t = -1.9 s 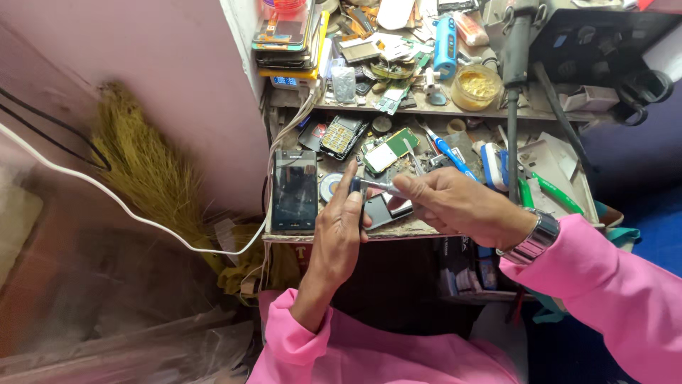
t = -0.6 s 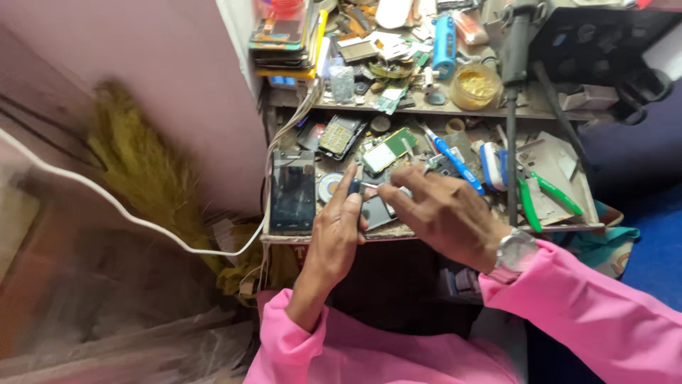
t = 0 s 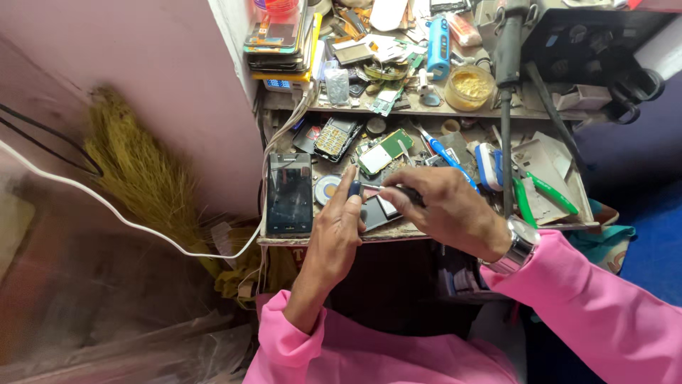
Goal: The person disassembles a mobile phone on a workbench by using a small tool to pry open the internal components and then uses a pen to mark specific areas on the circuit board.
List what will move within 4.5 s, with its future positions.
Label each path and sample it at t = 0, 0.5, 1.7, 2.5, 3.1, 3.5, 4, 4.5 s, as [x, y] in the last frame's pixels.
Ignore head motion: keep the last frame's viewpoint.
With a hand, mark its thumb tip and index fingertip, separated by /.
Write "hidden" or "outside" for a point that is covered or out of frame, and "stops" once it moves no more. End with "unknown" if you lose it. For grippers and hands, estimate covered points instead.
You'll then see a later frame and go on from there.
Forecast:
black keypad phone without back cover: [355, 197] [354, 194] [349, 224] [352, 223] [356, 197] [363, 186] stops
small grey screwdriver: [396, 192] [400, 188] [402, 210] [373, 243] [384, 239] [391, 226] [394, 218] [388, 214]
left hand: [353, 197]/[350, 166] [352, 198]/[346, 164] [326, 202]/[370, 187] [329, 205]/[365, 179] [354, 206]/[349, 161] [360, 198]/[349, 157] [354, 186]/[346, 148] [353, 180]/[347, 143]
right hand: [382, 198]/[382, 182] [392, 198]/[395, 182] [399, 224]/[396, 206] [369, 255]/[367, 237] [381, 254]/[399, 245] [386, 244]/[397, 224] [378, 227]/[385, 217] [382, 220]/[377, 197]

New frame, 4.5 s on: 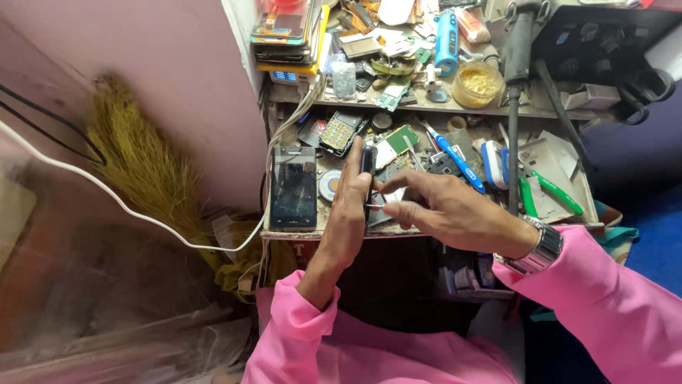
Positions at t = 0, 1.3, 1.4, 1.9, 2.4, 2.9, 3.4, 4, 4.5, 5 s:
black keypad phone without back cover: [369, 177] [368, 194] [368, 194] [342, 208] [342, 208] [350, 205] [356, 202] [360, 196] [365, 194] [365, 188]
small grey screwdriver: [396, 209] [406, 201] [405, 203] [422, 194] [403, 216] [394, 220] [400, 217] [393, 217] [390, 211] [401, 207]
left hand: [361, 174]/[355, 136] [370, 208]/[370, 167] [372, 208]/[372, 169] [346, 186]/[356, 172] [315, 179]/[348, 182] [331, 179]/[356, 182] [343, 181]/[364, 178] [353, 179]/[371, 180] [355, 174]/[366, 161] [356, 172]/[366, 160]
right hand: [390, 215]/[385, 191] [398, 210]/[399, 194] [395, 210]/[399, 194] [415, 205]/[418, 190] [392, 225]/[393, 206] [393, 231]/[384, 214] [390, 227]/[392, 210] [384, 227]/[397, 222] [388, 216]/[392, 203] [390, 221]/[391, 197]

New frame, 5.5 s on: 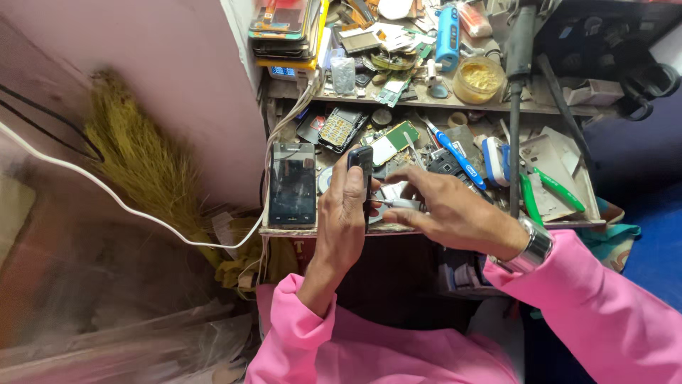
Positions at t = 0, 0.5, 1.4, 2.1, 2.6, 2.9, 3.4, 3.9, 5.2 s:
black keypad phone without back cover: [365, 186] [360, 185] [352, 195] [354, 195] [353, 194] [353, 190] [356, 181] [362, 158] [364, 158]
small grey screwdriver: [402, 204] [406, 203] [422, 203] [388, 246] [382, 249] [383, 241] [384, 238] [391, 214] [405, 205]
left hand: [353, 169]/[362, 147] [347, 167]/[354, 147] [333, 163]/[369, 167] [321, 170]/[371, 161] [330, 170]/[364, 157] [334, 169]/[353, 142] [347, 162]/[349, 133] [354, 143]/[356, 115] [357, 138]/[358, 113]
right hand: [390, 211]/[388, 184] [399, 215]/[398, 194] [411, 217]/[413, 196] [382, 260]/[384, 239] [387, 266]/[373, 243] [385, 259]/[380, 234] [389, 256]/[383, 235] [387, 228]/[385, 195] [395, 217]/[390, 192]

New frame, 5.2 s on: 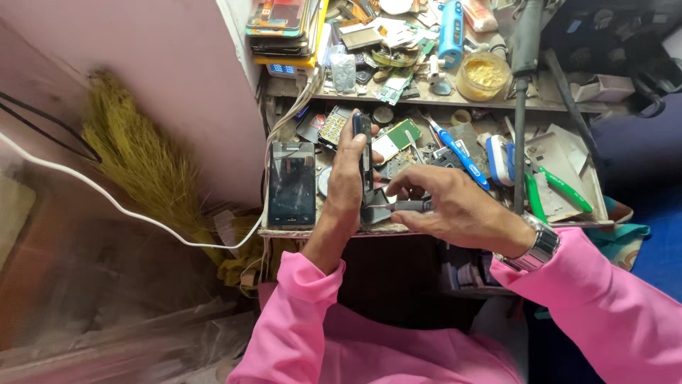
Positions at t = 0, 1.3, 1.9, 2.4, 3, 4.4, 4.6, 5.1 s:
black keypad phone without back cover: [364, 158] [358, 164] [357, 161] [359, 160] [358, 160] [371, 145] [364, 145] [354, 150]
small grey screwdriver: [405, 206] [395, 209] [401, 205] [397, 204] [396, 208] [420, 206] [422, 198] [416, 194]
left hand: [357, 137]/[358, 113] [343, 141]/[366, 129] [339, 139]/[366, 129] [340, 139]/[368, 128] [345, 139]/[362, 124] [393, 136]/[346, 93] [378, 124]/[339, 95] [333, 124]/[369, 106]
right hand: [395, 218]/[391, 193] [387, 215]/[384, 202] [391, 220]/[386, 200] [385, 220]/[382, 201] [386, 223]/[378, 195] [405, 215]/[405, 196] [413, 209]/[415, 189] [402, 204]/[402, 187]

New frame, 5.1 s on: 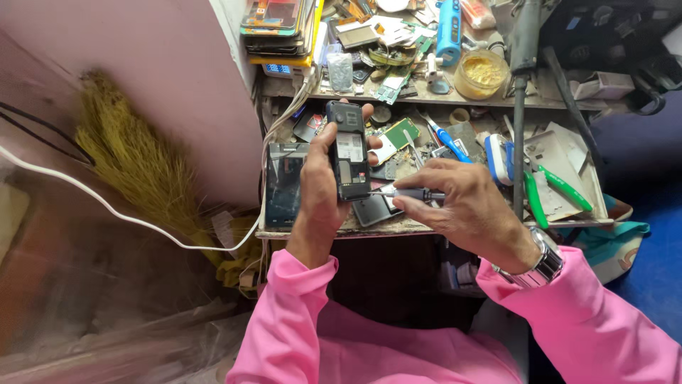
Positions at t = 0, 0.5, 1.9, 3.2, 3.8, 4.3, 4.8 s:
small grey screwdriver: [411, 194] [398, 201] [399, 201] stops
left hand: [327, 125]/[364, 107] [323, 128]/[362, 106] [342, 133]/[363, 109] [344, 134]/[354, 101] [344, 133]/[358, 103] [340, 133]/[354, 101] [333, 134]/[342, 100]
right hand: [397, 205]/[397, 188] [391, 210]/[389, 193] [388, 216]/[391, 185] [390, 212]/[390, 186] [389, 212]/[394, 188] [399, 212]/[397, 197] [393, 210]/[392, 197]

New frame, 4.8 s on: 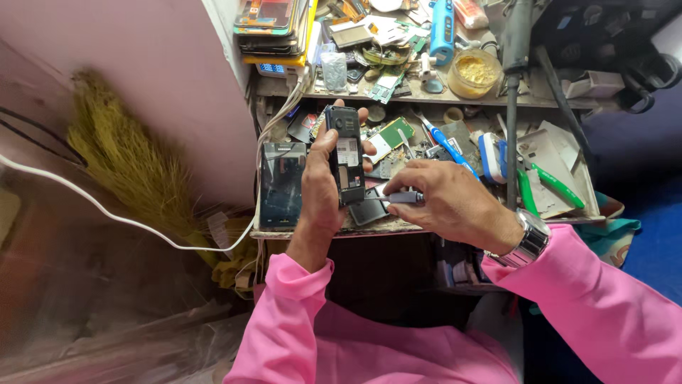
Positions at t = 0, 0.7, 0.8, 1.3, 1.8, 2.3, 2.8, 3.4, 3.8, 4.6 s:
black keypad phone without back cover: [346, 155] [351, 155] [350, 154] [332, 153] [335, 154] [338, 155] [337, 158] [338, 150] [334, 147] [332, 150]
small grey screwdriver: [401, 197] [400, 198] [403, 197] [396, 190] [379, 190] [382, 194] [379, 207] [387, 196] [391, 207] [387, 211]
left hand: [330, 133]/[339, 99] [336, 133]/[346, 99] [335, 133]/[344, 99] [315, 133]/[321, 101] [316, 133]/[326, 104] [322, 133]/[332, 107] [325, 138]/[319, 114] [329, 129]/[315, 104] [324, 125]/[312, 104] [317, 128]/[301, 112]
right hand: [390, 209]/[389, 196] [389, 207]/[386, 193] [398, 209]/[392, 193] [397, 206]/[389, 193] [383, 200]/[380, 196] [368, 208]/[371, 194] [364, 206]/[361, 191] [370, 197]/[371, 185] [383, 214]/[373, 186] [369, 209]/[372, 184]

